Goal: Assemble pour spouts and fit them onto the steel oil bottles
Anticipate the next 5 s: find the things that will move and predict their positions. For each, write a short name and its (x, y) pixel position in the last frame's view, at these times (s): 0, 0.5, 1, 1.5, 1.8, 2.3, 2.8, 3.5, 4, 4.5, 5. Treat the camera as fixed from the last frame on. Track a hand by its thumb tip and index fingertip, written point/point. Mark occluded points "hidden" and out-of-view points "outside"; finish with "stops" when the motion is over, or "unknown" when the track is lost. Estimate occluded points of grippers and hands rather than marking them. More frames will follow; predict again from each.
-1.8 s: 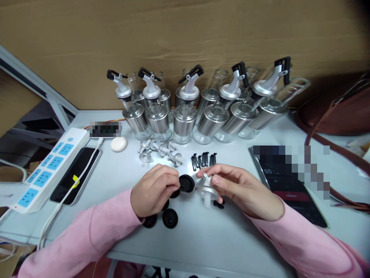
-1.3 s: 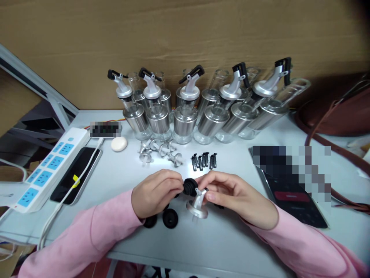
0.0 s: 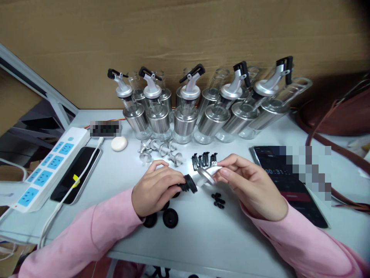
black rubber stopper: (189, 184) (188, 184) (189, 185) (190, 189) (192, 191) (189, 190) (191, 193) (189, 195) (190, 193) stops
silver pour spout body: (207, 175) (201, 178) (199, 179) (200, 182) (200, 184) (198, 184) (196, 182) (192, 186) stops
left hand: (179, 185)/(185, 183) (182, 186)/(185, 183) (185, 192)/(187, 176) (188, 196)/(200, 178) (188, 196)/(196, 181) (187, 194)/(194, 180) (187, 202)/(197, 184) (190, 201)/(190, 186) (188, 194)/(180, 196) (189, 192)/(182, 193) (189, 195)/(183, 195)
right hand: (219, 169)/(218, 169) (211, 175)/(214, 175) (209, 179)/(215, 179) (208, 178)/(214, 180) (206, 179)/(213, 181) (206, 179)/(212, 182) (203, 186)/(198, 176) (194, 202)/(187, 188) (197, 200)/(189, 187) (194, 195)/(186, 182) (193, 199)/(188, 187)

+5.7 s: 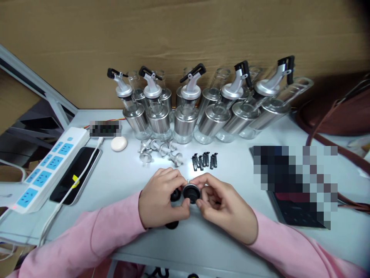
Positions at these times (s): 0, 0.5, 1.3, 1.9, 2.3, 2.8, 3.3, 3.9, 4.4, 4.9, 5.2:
black spout lever: (216, 161) (216, 161) (216, 161) (216, 161) (216, 161) (216, 161) (216, 161) (221, 166) (222, 168) (222, 168) (224, 165)
left hand: (186, 199)/(186, 195) (185, 201)/(186, 196) (187, 202)/(187, 198) (188, 197)/(188, 189) (193, 196)/(192, 186) (199, 204)/(197, 186) (193, 201)/(198, 192) (194, 200)/(199, 190) (194, 200)/(200, 190) (195, 201)/(200, 190) (193, 197)/(200, 188)
right hand: (197, 204)/(190, 190) (200, 205)/(192, 191) (202, 205)/(193, 194) (196, 201)/(192, 188) (197, 201)/(197, 186) (197, 200)/(204, 194) (214, 175)/(215, 179) (221, 171)/(225, 175) (218, 170)/(222, 170) (226, 173)/(227, 169) (226, 171)/(228, 167)

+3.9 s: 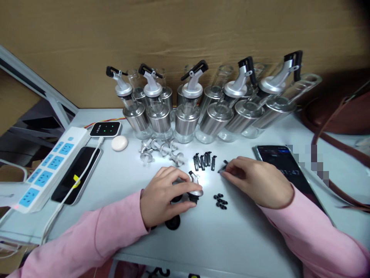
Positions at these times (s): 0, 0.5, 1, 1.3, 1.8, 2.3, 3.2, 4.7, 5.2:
black spout lever: (223, 166) (224, 168) (224, 167) (226, 165) (225, 165) (223, 159) (205, 176) stops
left hand: (196, 201)/(201, 190) (196, 201)/(201, 190) (197, 202)/(201, 191) (195, 198)/(202, 189) (192, 194)/(202, 188) (195, 197)/(202, 187) (197, 202)/(204, 192) (200, 209)/(204, 196) (198, 206)/(204, 194)
right hand: (223, 171)/(227, 175) (220, 170)/(224, 170) (228, 172)/(229, 169) (228, 171)/(230, 167) (229, 170)/(229, 169) (227, 165)/(231, 168) (208, 180)/(211, 186) (206, 189)/(210, 182) (203, 184)/(207, 185)

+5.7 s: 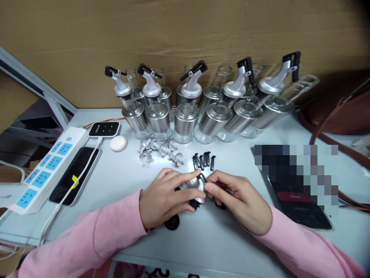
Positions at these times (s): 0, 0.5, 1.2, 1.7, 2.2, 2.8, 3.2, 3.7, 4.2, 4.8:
black rubber stopper: (195, 204) (196, 206) (197, 215) (196, 211) hidden hidden hidden hidden hidden hidden
silver pour spout body: (200, 192) (201, 193) (204, 202) (204, 200) (200, 198) (197, 197) (194, 195) (194, 196) (194, 199) (194, 200)
black spout lever: (203, 178) (204, 179) (212, 190) (211, 189) (208, 187) (205, 190) stops
left hand: (198, 210)/(203, 197) (199, 212)/(203, 198) (198, 221)/(206, 206) (196, 218)/(205, 202) (196, 211)/(200, 196) (201, 223)/(198, 180) (200, 212)/(204, 177) (199, 211)/(203, 180) (201, 214)/(203, 183) (200, 217)/(207, 179)
right hand: (204, 183)/(208, 195) (204, 184)/(211, 197) (216, 193)/(201, 199) (214, 191)/(200, 194) (209, 194)/(200, 195) (205, 198)/(196, 198) (203, 197)/(193, 195) (203, 199)/(193, 197) (202, 199)/(193, 196) (202, 198)/(195, 198)

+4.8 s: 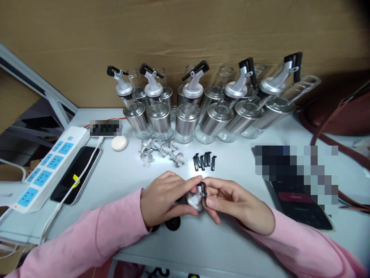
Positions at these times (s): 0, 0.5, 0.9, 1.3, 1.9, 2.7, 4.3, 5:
silver pour spout body: (195, 199) (196, 201) (197, 200) (196, 201) (204, 188) (260, 195) hidden (230, 178)
black spout lever: (204, 190) (204, 191) (205, 191) (204, 195) (217, 181) hidden hidden (243, 177)
steel and glass oil bottle: (273, 111) (273, 111) (273, 111) (273, 111) (273, 111) (273, 111) (287, 214) (210, 218)
left hand: (201, 216)/(208, 179) (202, 219)/(207, 180) (201, 217)/(208, 182) (204, 221)/(204, 186) (199, 211)/(198, 181) (189, 187)/(186, 195) (188, 235)/(202, 216) (222, 267)/(217, 236)
right hand: (203, 198)/(195, 198) (201, 200)/(193, 199) (201, 199)/(193, 198) (202, 196)/(195, 201) (217, 180)/(203, 183) (259, 168)/(256, 191) (355, 153)/(365, 137) (217, 173)/(212, 166)

